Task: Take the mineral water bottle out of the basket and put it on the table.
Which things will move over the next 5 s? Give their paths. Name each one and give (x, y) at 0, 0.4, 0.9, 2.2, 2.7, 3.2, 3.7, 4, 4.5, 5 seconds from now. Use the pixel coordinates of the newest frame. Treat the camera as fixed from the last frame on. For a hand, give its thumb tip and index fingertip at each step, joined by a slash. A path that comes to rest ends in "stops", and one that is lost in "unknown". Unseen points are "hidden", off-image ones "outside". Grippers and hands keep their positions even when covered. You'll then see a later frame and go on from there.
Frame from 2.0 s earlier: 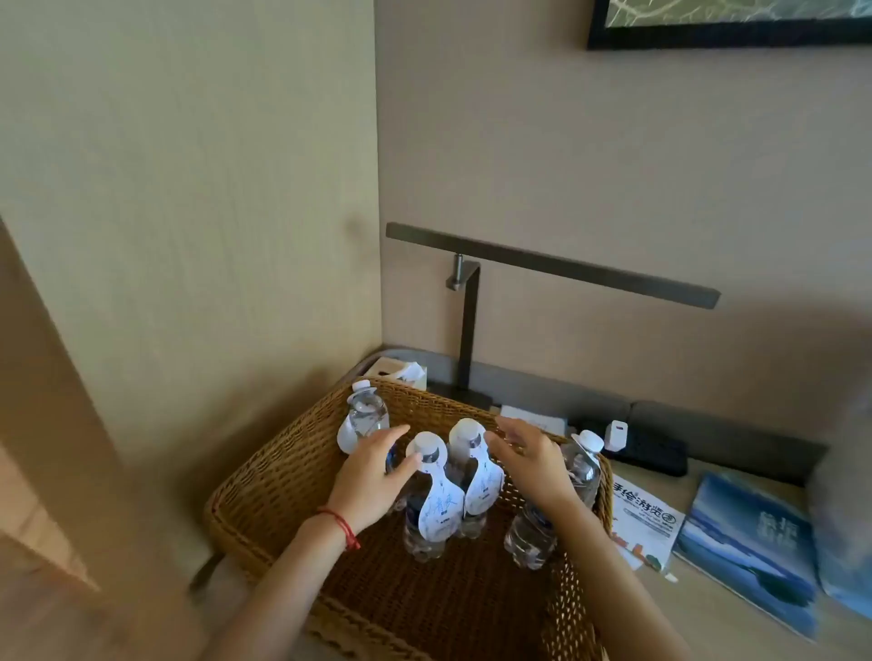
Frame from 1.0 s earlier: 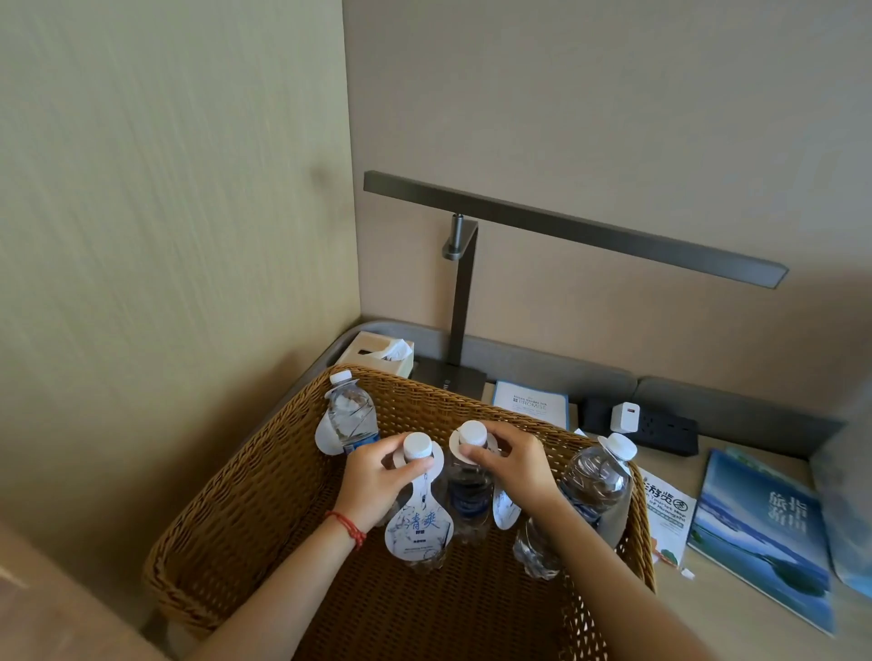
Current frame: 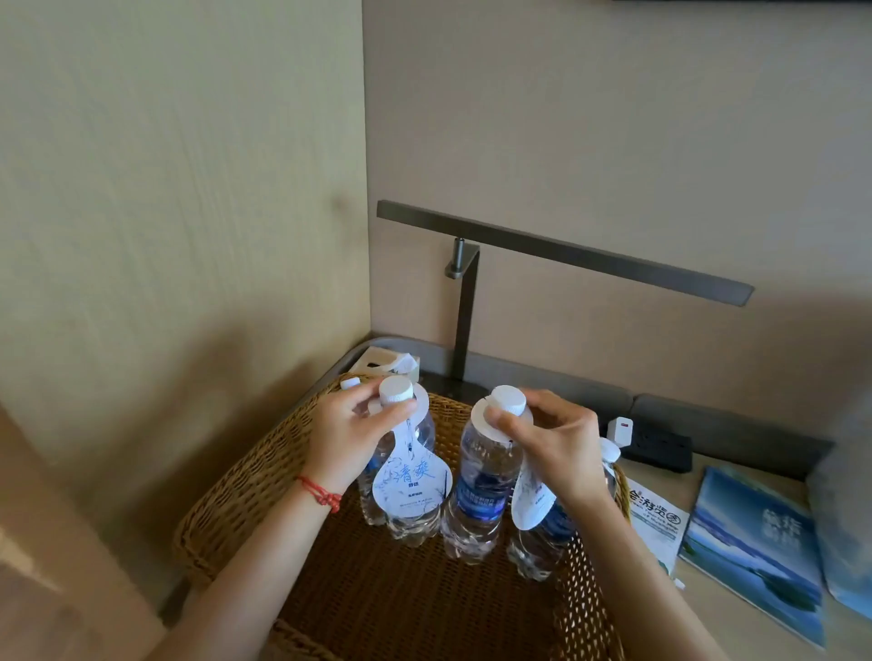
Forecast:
clear water bottle with blue label: (407, 467) (417, 502) outside hidden outside outside (730, 605) (733, 593) (725, 600) (722, 602)
clear water bottle with blue label: (486, 477) (536, 512) outside hidden outside outside (838, 629) (814, 604) (826, 610) (817, 611)
white paper bottle-neck tag: (410, 466) (431, 496) outside hidden hidden outside (761, 626) (766, 613) (760, 623) (773, 616)
left hand: (414, 402)/(413, 380) (420, 393)/(418, 374) outside/(384, 617) unknown
right hand: (490, 410)/(497, 394) (537, 404)/(535, 386) outside unknown

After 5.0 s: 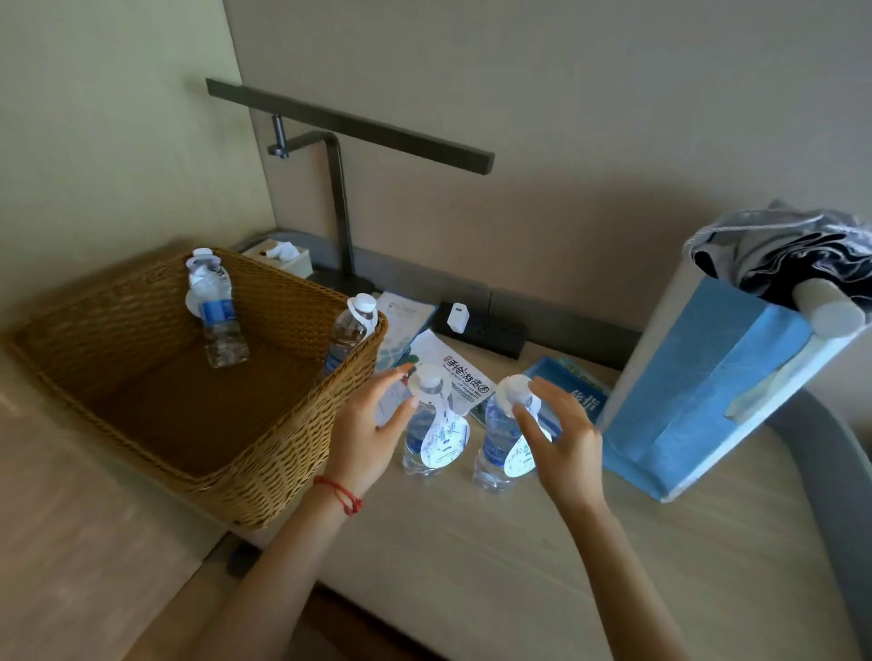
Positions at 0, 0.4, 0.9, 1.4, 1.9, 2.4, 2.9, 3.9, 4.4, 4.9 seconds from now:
clear water bottle with blue label: (217, 311) (217, 311) (217, 311) (217, 311) (217, 311) (217, 311) (217, 311) (216, 309) (219, 294) (245, 305)
white paper bottle-neck tag: hidden hidden hidden hidden hidden hidden hidden (320, 330) (334, 339) (348, 348)
white paper bottle-neck tag: (193, 296) (193, 296) (193, 296) (193, 296) (193, 296) (193, 296) hidden hidden hidden (268, 255)
left hand: (414, 401)/(406, 372) (321, 525)/(298, 488) outside/(35, 643) outside outside (53, 364)/(60, 332) (156, 268)/(169, 271) (222, 289)/(220, 285) (231, 275)/(235, 263) (261, 293)/(264, 276)
right hand: (513, 409)/(526, 382) (434, 494)/(444, 457) (226, 636)/(244, 574) outside (99, 515)/(143, 470) (229, 367)/(251, 347) (260, 298)/(280, 289) (265, 296)/(282, 293) (298, 287)/(307, 284) (358, 296)/(384, 296)

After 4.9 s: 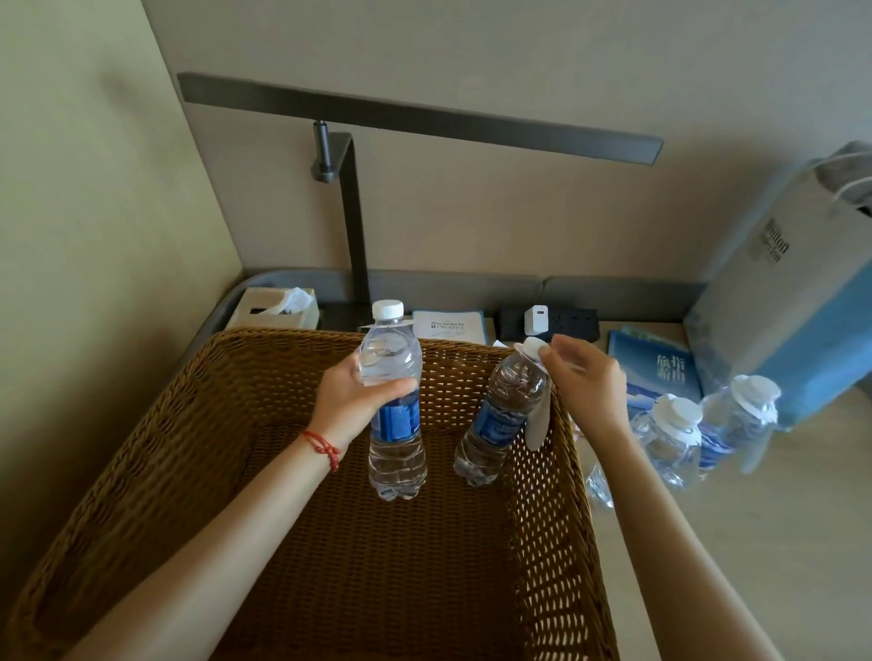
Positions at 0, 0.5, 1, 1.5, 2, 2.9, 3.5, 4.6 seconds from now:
clear water bottle with blue label: (394, 405) (390, 411) (377, 432) (349, 458) (284, 533) hidden hidden outside
clear water bottle with blue label: (503, 412) (501, 413) (487, 422) (467, 436) (496, 490) hidden hidden outside
white paper bottle-neck tag: (386, 326) (387, 333) (365, 349) (313, 364) (193, 382) hidden hidden outside
left hand: (414, 381)/(397, 356) (412, 386)/(395, 360) (399, 407)/(379, 380) (366, 428)/(336, 392) (306, 488)/(263, 434) unknown
right hand: (542, 346)/(552, 333) (519, 354)/(526, 344) (482, 377)/(489, 354) (470, 376)/(475, 351) (493, 376)/(518, 359) unknown

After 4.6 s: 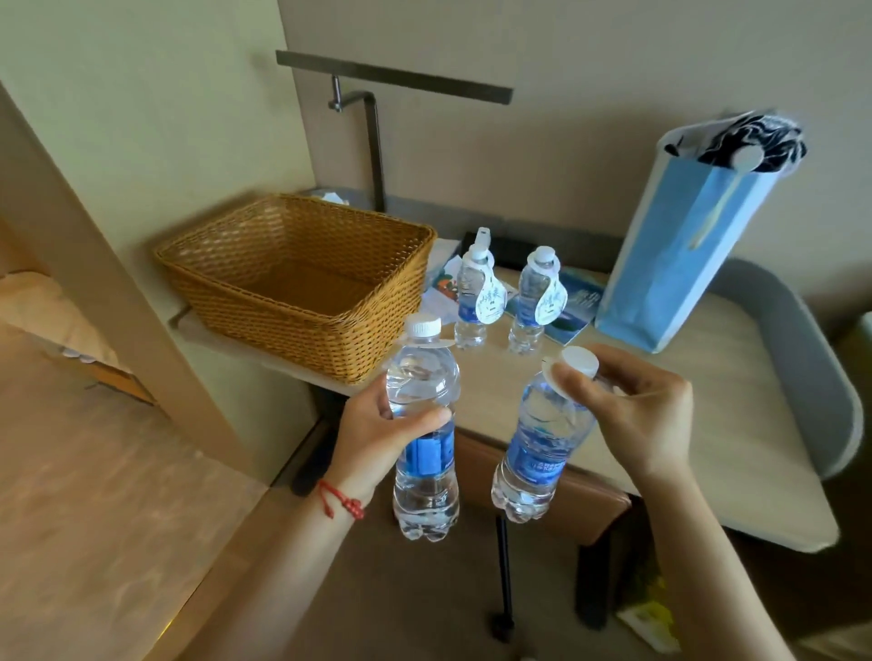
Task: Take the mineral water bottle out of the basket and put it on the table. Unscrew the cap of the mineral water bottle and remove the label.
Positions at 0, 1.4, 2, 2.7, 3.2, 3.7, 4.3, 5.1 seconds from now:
clear water bottle with blue label: (424, 431) (553, 342) (551, 352) stops
clear water bottle with blue label: (545, 436) (638, 346) (639, 351) (639, 351) (647, 351) (649, 351) (641, 353) (650, 349)
white paper bottle-neck tag: hidden (680, 320) (681, 328) (669, 351) (672, 353) (675, 353) (689, 339) (720, 344)
white paper bottle-neck tag: (424, 343) (560, 310) (553, 325) stops
left hand: (444, 416)/(434, 380) (576, 350)/(553, 322) (576, 359)/(545, 335) (551, 370)/(538, 346) (633, 365)/(614, 340) (649, 359)/(633, 324) (647, 358)/(635, 325) (661, 351)/(637, 322)
right hand: (554, 371)/(565, 353) (643, 316)/(655, 302) (645, 323)/(657, 308) (658, 327)/(667, 309) (679, 329)/(678, 318) (647, 341)/(651, 299) (654, 329)/(654, 293) (689, 326)/(694, 297)

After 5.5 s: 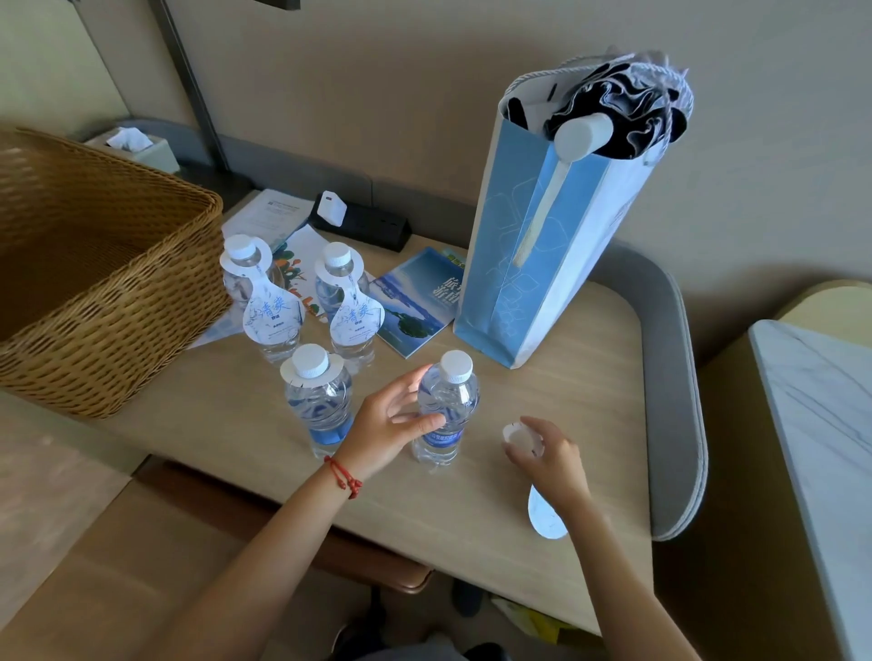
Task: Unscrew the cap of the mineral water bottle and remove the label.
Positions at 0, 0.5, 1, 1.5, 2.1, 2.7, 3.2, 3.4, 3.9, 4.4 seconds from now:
white paper bottle-neck tag: (311, 369) (311, 369) (311, 369) (311, 369) (311, 369) (311, 374) (297, 341) (305, 342) (439, 358) (495, 444)
left hand: (440, 420)/(434, 370) (441, 419)/(430, 368) (388, 434)/(374, 402) (313, 420)/(284, 390) (330, 415)/(313, 369) (330, 416)/(311, 365) (331, 416)/(312, 377) (329, 415)/(311, 368) stops
right hand: (505, 443)/(518, 418) (502, 434)/(518, 405) (478, 367)/(483, 338) (365, 373)/(369, 345) (347, 361)/(336, 375) (344, 365)/(331, 382) (327, 344)/(312, 355) (337, 350)/(322, 361) (467, 381)/(451, 391) (512, 461)/(501, 468)

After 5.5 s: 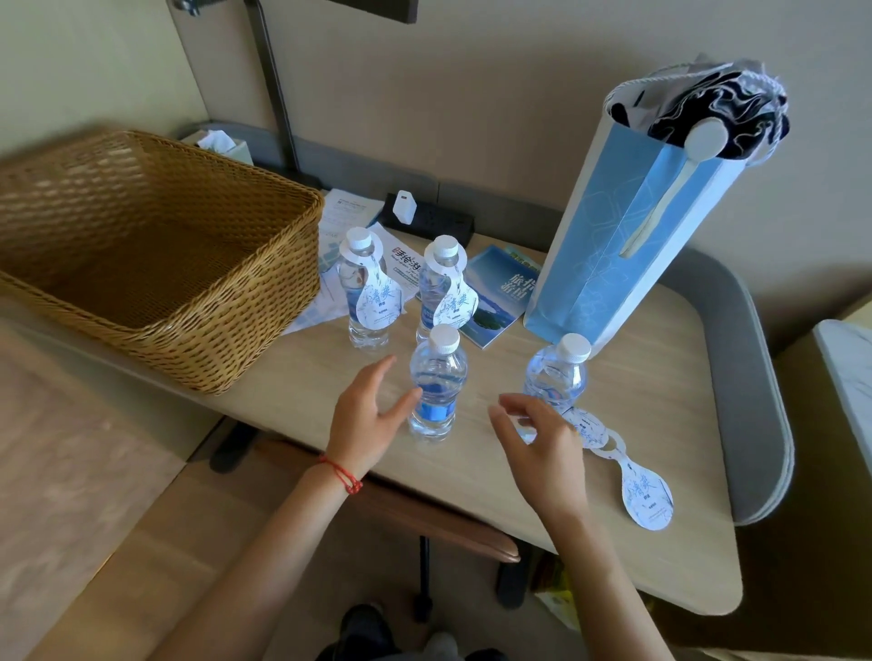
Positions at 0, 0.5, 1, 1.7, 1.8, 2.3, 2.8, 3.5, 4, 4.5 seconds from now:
white paper bottle-neck tag: (376, 290) (376, 290) (376, 290) (372, 281) (376, 273) (366, 254) (355, 281) (342, 398) (337, 404) (337, 404)
left hand: (418, 391)/(394, 353) (351, 343)/(328, 309) (344, 269)/(332, 242) (359, 278)/(355, 246) (359, 278)/(354, 245) (360, 280)/(355, 253) (337, 289)/(333, 261) (297, 366)/(291, 341) (297, 350)/(295, 334) (356, 295)/(355, 272)
right hand: (493, 409)/(496, 401) (454, 297)/(455, 286) (389, 204)/(389, 199) (374, 232)/(370, 237) (373, 229)/(371, 235) (369, 219)/(358, 215) (376, 243)/(374, 243) (375, 354)/(367, 358) (357, 344)/(363, 341) (380, 225)/(382, 224)

